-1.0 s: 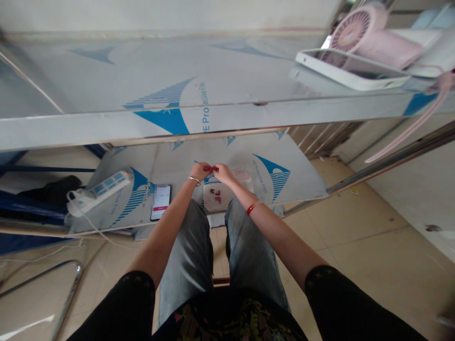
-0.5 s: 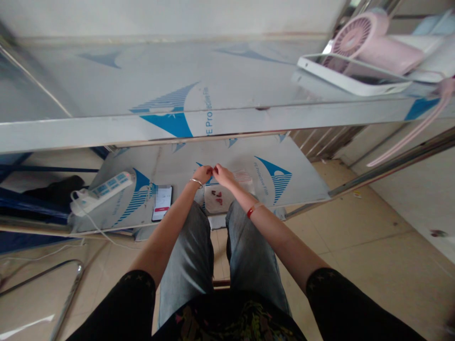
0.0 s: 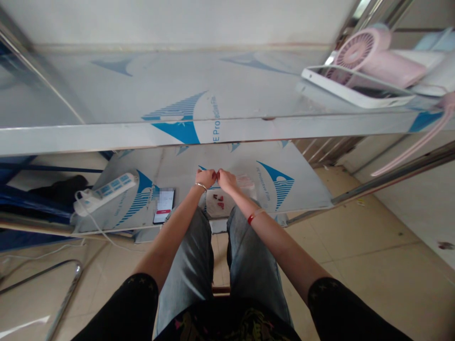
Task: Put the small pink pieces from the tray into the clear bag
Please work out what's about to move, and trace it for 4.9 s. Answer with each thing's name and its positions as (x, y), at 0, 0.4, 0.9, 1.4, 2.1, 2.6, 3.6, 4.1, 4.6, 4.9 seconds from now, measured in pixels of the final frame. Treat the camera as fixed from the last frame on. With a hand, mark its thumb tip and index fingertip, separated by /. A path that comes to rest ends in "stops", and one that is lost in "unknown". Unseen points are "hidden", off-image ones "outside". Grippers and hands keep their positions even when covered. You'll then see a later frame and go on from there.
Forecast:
left hand: (214, 174)/(214, 177) (213, 173)/(212, 176) (215, 173)/(214, 176) (215, 176)/(215, 177) (217, 185)/(217, 172) stops
right hand: (218, 175)/(218, 176) (222, 173)/(222, 174) (218, 174)/(217, 174) (217, 180)/(217, 174) (215, 181)/(216, 175) (223, 188)/(221, 186) unknown

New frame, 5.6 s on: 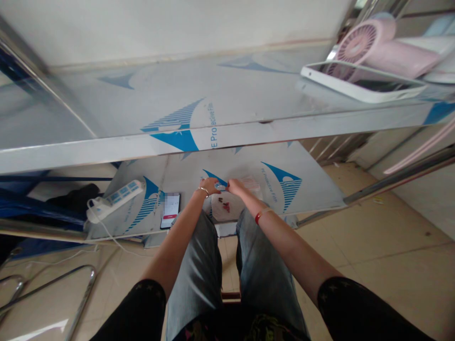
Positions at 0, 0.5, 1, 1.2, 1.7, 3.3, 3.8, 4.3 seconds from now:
small pink piece: hidden hidden hidden (226, 202) (223, 185) hidden hidden hidden
right hand: (224, 189)/(226, 188) (225, 191)/(224, 188) (224, 200)/(224, 198) (227, 203)/(226, 200) (221, 187)/(222, 186) (227, 212)/(232, 208) unknown

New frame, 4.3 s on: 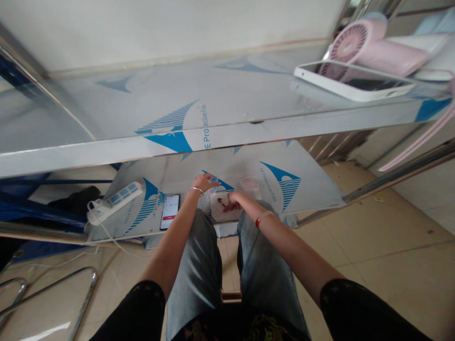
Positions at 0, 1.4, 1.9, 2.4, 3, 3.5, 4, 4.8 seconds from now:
left hand: (219, 183)/(213, 179) (220, 187)/(214, 181) (220, 187)/(214, 181) (221, 190)/(216, 183) (222, 192)/(218, 184) (221, 191)/(217, 185) (221, 191)/(218, 184) (224, 186)/(217, 181)

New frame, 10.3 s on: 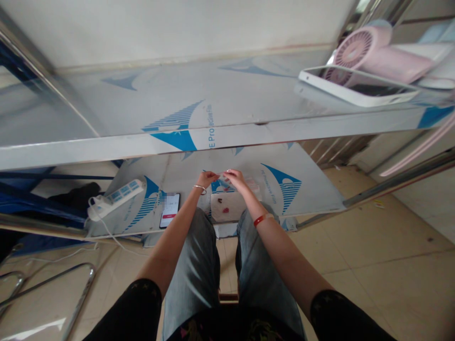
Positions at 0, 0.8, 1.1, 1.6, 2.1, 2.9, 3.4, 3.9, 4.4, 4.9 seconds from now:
small clear plastic bag: (223, 180) (234, 189) (245, 195) (252, 201) (252, 201) hidden hidden hidden hidden hidden
small clear plastic bag: hidden hidden hidden (205, 195) (210, 189) (221, 178) (217, 174) (226, 180) stops
left hand: (219, 177)/(217, 179) (211, 196)/(209, 190) (209, 200)/(206, 193) (216, 196)/(209, 193) unknown
right hand: (223, 174)/(223, 175) (231, 182)/(230, 183) (240, 189)/(238, 186) (255, 194)/(252, 194) (254, 185)/(253, 180) (227, 178)/(225, 177) (225, 179)/(225, 179) (226, 176)/(226, 178) (229, 182)/(228, 184) (230, 179)/(228, 178)

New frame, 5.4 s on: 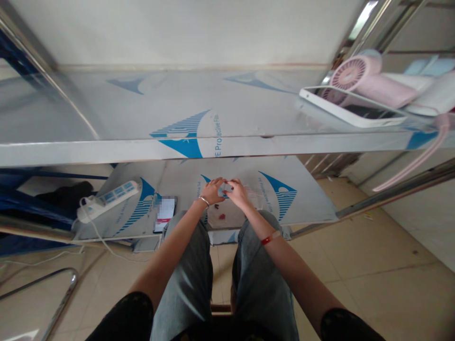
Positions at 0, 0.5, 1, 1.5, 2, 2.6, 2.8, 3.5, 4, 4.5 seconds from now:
small clear plastic bag: (224, 189) (217, 185) (215, 184) (216, 186) (216, 186) (217, 188) stops
small pink piece: hidden hidden hidden hidden (218, 210) (231, 191) (229, 189) hidden hidden hidden
small pink piece: hidden hidden hidden hidden hidden hidden hidden (223, 215) (223, 216) (230, 192)
left hand: (223, 197)/(226, 181) (220, 188)/(218, 180) (222, 186)/(216, 180) (224, 187)/(218, 181) (224, 188)/(218, 182) (220, 193)/(219, 183) stops
right hand: (224, 191)/(224, 182) (227, 189)/(226, 186) (221, 220)/(220, 218) (223, 218)/(222, 217) (221, 218)/(219, 218) (230, 194)/(229, 195) (227, 190)/(226, 191) unknown

